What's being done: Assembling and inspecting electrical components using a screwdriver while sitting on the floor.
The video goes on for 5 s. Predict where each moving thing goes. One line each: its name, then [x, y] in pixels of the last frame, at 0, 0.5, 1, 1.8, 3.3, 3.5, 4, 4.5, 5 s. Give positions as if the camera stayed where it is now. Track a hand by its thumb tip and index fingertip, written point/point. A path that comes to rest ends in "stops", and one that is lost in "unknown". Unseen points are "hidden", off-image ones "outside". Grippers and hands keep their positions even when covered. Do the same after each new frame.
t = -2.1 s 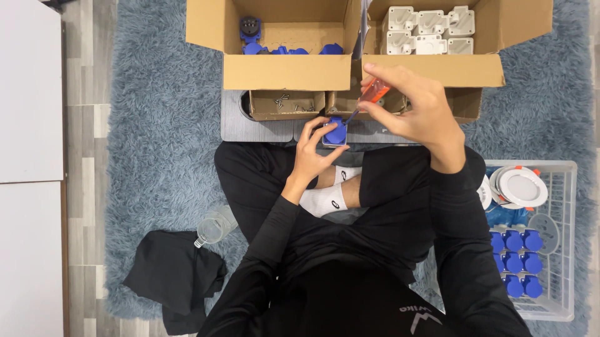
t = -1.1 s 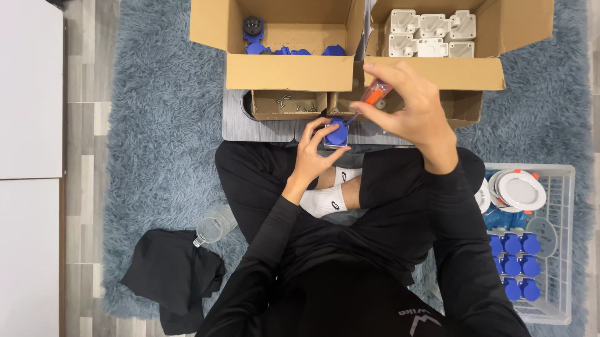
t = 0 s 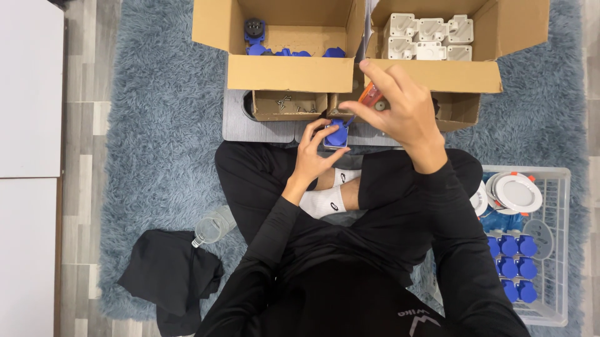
orange-handled screwdriver: [367, 98] [366, 100] [366, 101] [361, 100] [361, 98] [364, 100] [372, 92] [335, 99] [351, 96]
left hand: [347, 150]/[337, 128] [347, 150]/[337, 128] [347, 150]/[337, 128] [348, 149]/[338, 127] [350, 147]/[336, 129] [351, 147]/[337, 129] [348, 148]/[338, 128] [345, 150]/[337, 126] [325, 132]/[313, 116]
right hand: [342, 101]/[365, 62] [362, 110]/[360, 67] [356, 107]/[357, 72] [356, 103]/[353, 72] [358, 105]/[363, 72] [356, 110]/[368, 75] [376, 93]/[407, 68] [333, 105]/[342, 87] [349, 102]/[367, 87]

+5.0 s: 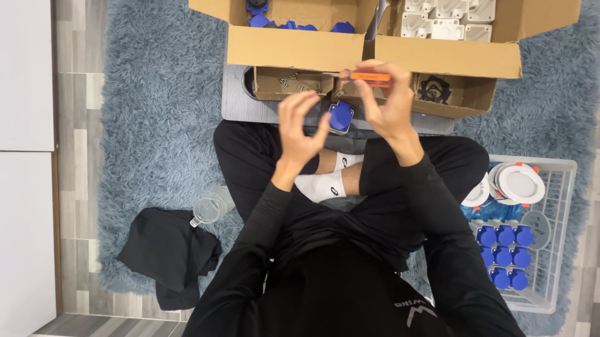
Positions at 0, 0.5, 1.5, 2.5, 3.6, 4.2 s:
orange-handled screwdriver: [360, 77] [387, 80] [389, 85] [395, 91] [292, 101] [318, 107]
small metal screw: hidden [297, 79] [300, 88] [318, 106] hidden hidden
left hand: [329, 114]/[317, 96] [303, 91]/[292, 76] [297, 87]/[300, 80] [324, 109]/[316, 85] [306, 108]/[274, 82] [336, 121]/[314, 85]
right hand: [357, 83]/[378, 67] [399, 82]/[430, 69] [406, 82]/[433, 71] [403, 91]/[458, 57] [332, 131]/[339, 113] [332, 130]/[340, 118]

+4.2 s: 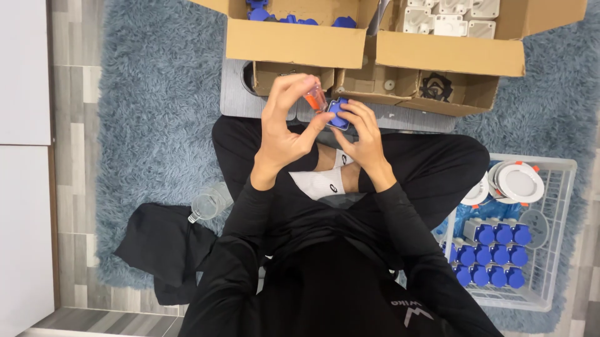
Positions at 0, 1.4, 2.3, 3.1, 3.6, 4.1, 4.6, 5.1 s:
orange-handled screwdriver: [316, 99] [323, 105] [328, 104] [331, 105] [330, 108] [335, 109] stops
left hand: [334, 114]/[313, 76] [332, 111]/[332, 82] [330, 109]/[338, 83] [327, 108]/[340, 82] [330, 110]/[344, 84] [339, 114]/[345, 89] stops

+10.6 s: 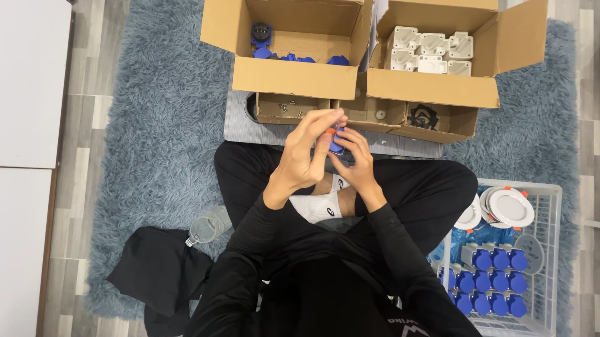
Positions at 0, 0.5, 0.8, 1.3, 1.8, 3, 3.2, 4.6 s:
orange-handled screwdriver: [333, 129] [334, 128] [332, 124] [259, 102] [275, 102] [260, 112] [259, 111] [251, 116]
small metal screw: hidden hidden hidden hidden hidden [312, 112] [306, 111] [324, 111]
left hand: [332, 133]/[346, 111] [339, 135]/[343, 105] [338, 132]/[340, 97] [272, 107]/[224, 85] [283, 102]/[256, 85] [272, 112]/[222, 98] [271, 111]/[220, 97] [257, 115]/[192, 108]
right hand: [328, 151]/[335, 139] [330, 151]/[336, 139] [329, 150]/[335, 137] [332, 151]/[337, 137] [331, 149]/[337, 137] [329, 145]/[334, 130] [329, 139]/[334, 123] [324, 113]/[324, 108]

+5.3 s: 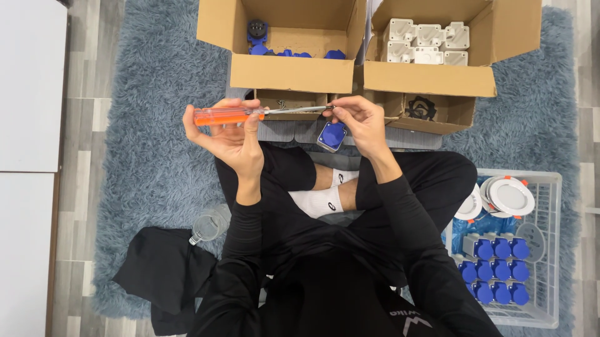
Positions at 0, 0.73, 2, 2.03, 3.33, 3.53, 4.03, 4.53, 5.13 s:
orange-handled screwdriver: [249, 114] [256, 124] [317, 123] [319, 122] [325, 134] stops
small metal screw: [330, 107] [319, 130] hidden hidden hidden hidden hidden hidden hidden
left hand: [254, 110]/[186, 107] [271, 123]/[201, 105] [329, 130]/[311, 98] [330, 130]/[314, 99] [337, 139]/[337, 114] [326, 135]/[338, 114] [332, 138]/[336, 112] [341, 144]/[336, 117] [325, 135]/[336, 111]
right hand: [335, 109]/[333, 100] [345, 148]/[337, 132] [337, 144]/[335, 127] stops

